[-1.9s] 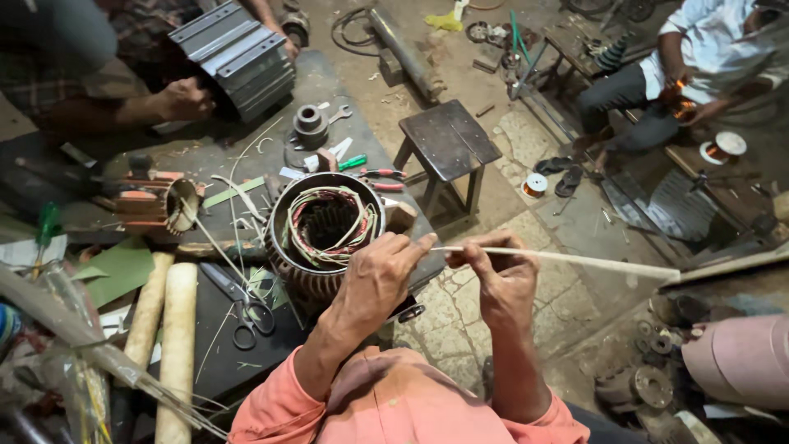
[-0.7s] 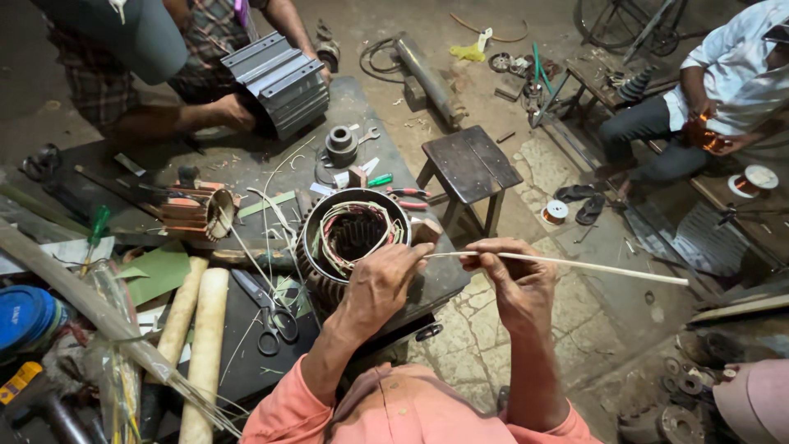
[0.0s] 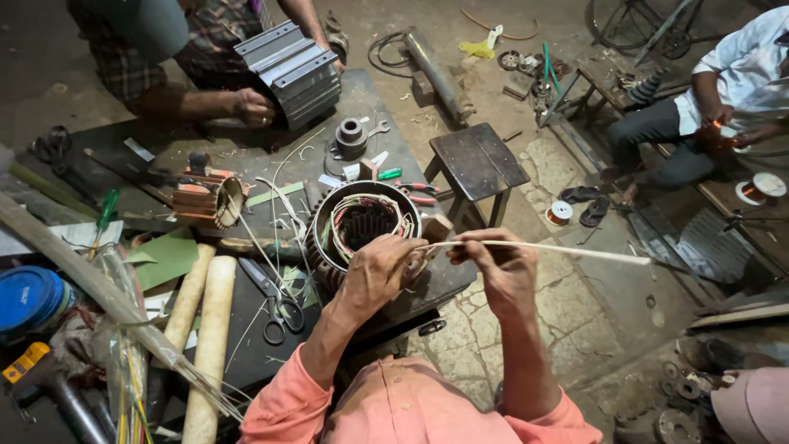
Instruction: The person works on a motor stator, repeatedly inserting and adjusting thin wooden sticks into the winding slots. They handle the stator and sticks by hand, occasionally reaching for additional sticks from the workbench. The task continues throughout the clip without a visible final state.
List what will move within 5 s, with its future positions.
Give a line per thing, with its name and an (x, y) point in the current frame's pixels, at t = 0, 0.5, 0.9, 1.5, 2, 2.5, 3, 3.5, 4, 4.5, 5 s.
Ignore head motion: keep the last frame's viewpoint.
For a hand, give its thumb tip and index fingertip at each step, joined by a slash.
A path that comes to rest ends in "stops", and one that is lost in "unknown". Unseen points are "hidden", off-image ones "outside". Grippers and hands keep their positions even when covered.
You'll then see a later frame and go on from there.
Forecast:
thin cream stick-like sleeve: (542, 247) (518, 249) (500, 251) (486, 254) (481, 252) (495, 250) (475, 259) (432, 279) (430, 277) (435, 293) (436, 296)
left hand: (415, 257)/(422, 242) (402, 261)/(413, 247) (403, 260)/(409, 249) (397, 258)/(402, 246) (393, 256)/(401, 246) (415, 261)/(429, 225) (565, 282)/(569, 268) (551, 305)/(556, 285) (554, 326)/(562, 306) (556, 350)/(550, 336) (547, 365)/(551, 351)
right hand: (467, 244)/(464, 239) (462, 246)/(453, 239) (451, 249)/(444, 241) (441, 252)/(435, 243) (440, 250)/(432, 242) (420, 251)/(420, 244) (420, 265)/(426, 247) (478, 279)/(476, 258) (474, 300)/(464, 283) (444, 297)/(445, 285) (409, 283)/(424, 276)

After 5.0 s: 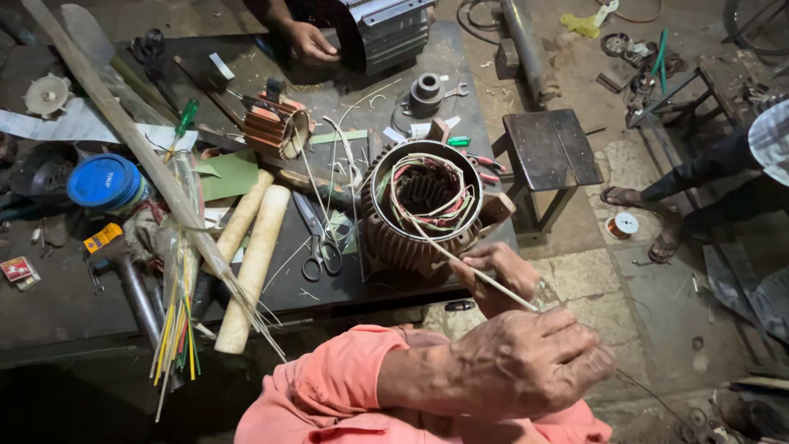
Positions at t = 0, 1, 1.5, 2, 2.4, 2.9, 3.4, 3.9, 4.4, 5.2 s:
thin cream stick-like sleeve: (476, 273) (465, 268) (461, 280) (460, 276) (459, 276) (470, 252) (483, 251) (475, 253) (462, 266) (458, 271)
left hand: (579, 370)/(587, 358) (583, 428)/(582, 384) (583, 426)/(571, 392) (563, 412)/(567, 392) (562, 416)/(569, 394) (400, 221)/(416, 206) (405, 222)/(412, 214) (515, 309)/(557, 291) (546, 365)/(552, 346) (543, 374)/(548, 350)
right hand: (448, 254)/(466, 251) (417, 234)/(418, 218) (419, 238)/(421, 227) (418, 240)/(425, 237) (420, 243)/(426, 234) (430, 232)/(433, 224) (436, 229)/(438, 223) (427, 235)/(429, 224) (431, 240)/(439, 237) (420, 236)/(427, 231)

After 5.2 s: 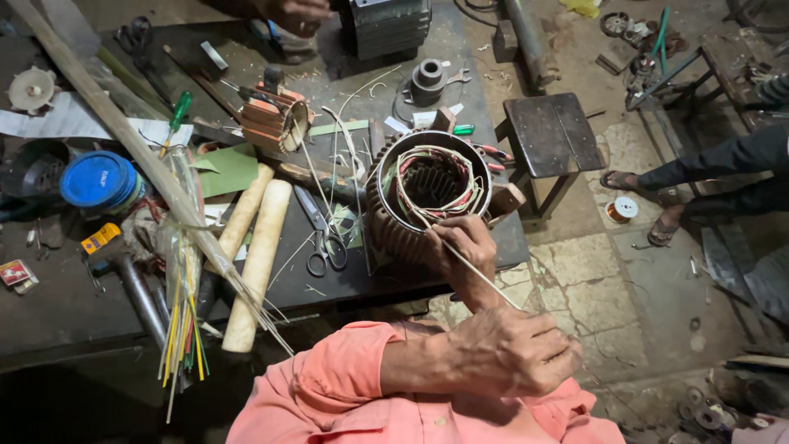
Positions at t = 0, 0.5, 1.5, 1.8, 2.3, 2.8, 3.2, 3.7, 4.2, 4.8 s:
thin cream stick-like sleeve: (471, 266) (446, 255) (422, 221) (434, 212) (433, 224) (431, 224) (431, 224) (435, 226) (479, 248) (389, 230)
left hand: (562, 370)/(566, 346) (386, 187)/(390, 178) (400, 198)/(388, 179) (400, 198)/(391, 181) (400, 192)/(391, 178) (390, 196)/(389, 182) (393, 199)/(387, 174) (425, 227)/(425, 216) (468, 252)/(470, 236) (454, 265)/(458, 252)
right hand: (430, 231)/(437, 226) (406, 297)/(405, 297) (450, 246)/(434, 222) (458, 234)/(444, 211) (450, 246)/(436, 221) (454, 246)/(438, 222) (453, 244)/(435, 222) (458, 241)/(444, 221) (511, 263)/(510, 251) (467, 260)/(467, 250)

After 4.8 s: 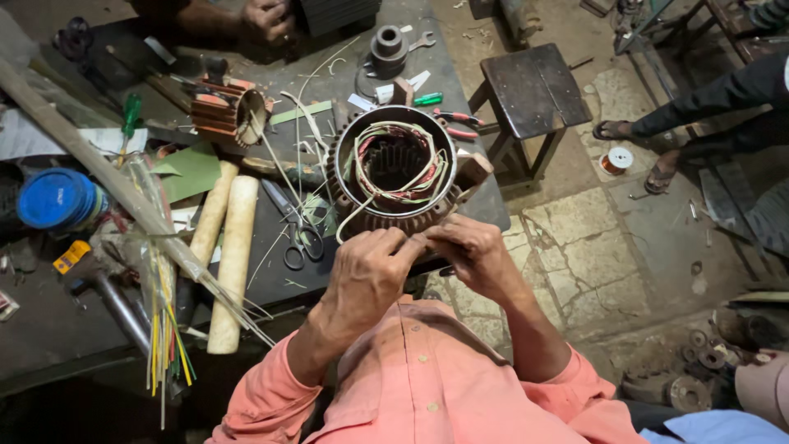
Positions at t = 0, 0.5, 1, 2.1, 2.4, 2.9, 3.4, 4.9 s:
thin cream stick-like sleeve: (346, 222) (320, 231) (321, 225) (358, 171) (361, 175) (365, 176) (347, 216) (431, 216)
left hand: (415, 252)/(418, 237) (378, 240)/(386, 236) (364, 226)/(366, 226) (374, 189)/(374, 189) (375, 195)/(374, 198) (406, 198)/(402, 203) (429, 213)/(424, 212) (410, 205)/(412, 205)
right hand: (434, 242)/(433, 233) (429, 233)/(429, 225) (461, 232)/(461, 228) (433, 243)/(432, 231) (426, 248)/(434, 234) (434, 237)/(438, 229) (435, 231)/(439, 229) (477, 269)/(483, 269)

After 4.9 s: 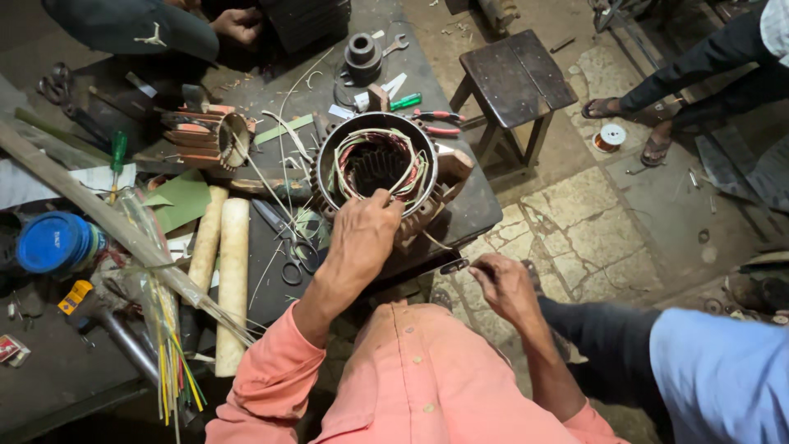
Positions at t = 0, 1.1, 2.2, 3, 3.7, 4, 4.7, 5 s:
thin cream stick-like sleeve: (417, 222) (409, 216) (401, 219) (434, 246) (440, 248) (440, 248) (434, 248) (428, 251)
left hand: (392, 215)/(394, 214) (387, 216)/(396, 209) (390, 228)/(394, 211) (383, 222)/(381, 214) (378, 231)/(370, 217) (380, 231)/(368, 220) (372, 216)/(364, 218) (386, 223)/(372, 221)
right hand: (471, 269)/(476, 267) (432, 251)/(438, 239) (428, 249)/(430, 242) (448, 267)/(446, 267) (454, 267)/(449, 265) (453, 266)/(449, 265) (448, 269)/(444, 268) (434, 268)/(430, 269)

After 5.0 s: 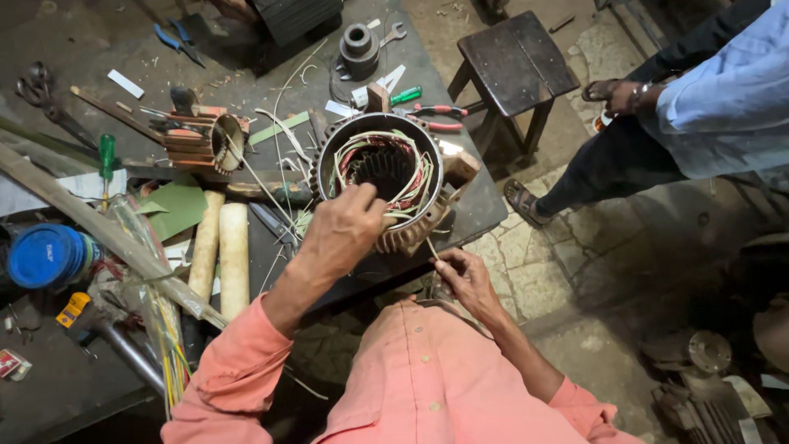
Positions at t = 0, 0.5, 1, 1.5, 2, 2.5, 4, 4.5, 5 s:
thin cream stick-like sleeve: (430, 245) (432, 245) (382, 216) (363, 221) (360, 214) stops
left hand: (387, 219)/(372, 217) (400, 214)/(377, 213) (343, 213)/(346, 202) (348, 216)/(346, 208) (352, 214)/(349, 208) (353, 218)/(346, 210) (341, 203)/(336, 199) (344, 212)/(336, 200) (344, 213)/(336, 205)
right hand: (437, 262)/(433, 263) (436, 258)/(429, 258) (454, 253)/(455, 241) (377, 224)/(374, 210) (373, 226)/(370, 216) (368, 224)/(365, 215) (358, 222)/(369, 216) (374, 227)/(377, 215) (373, 228)/(379, 218)

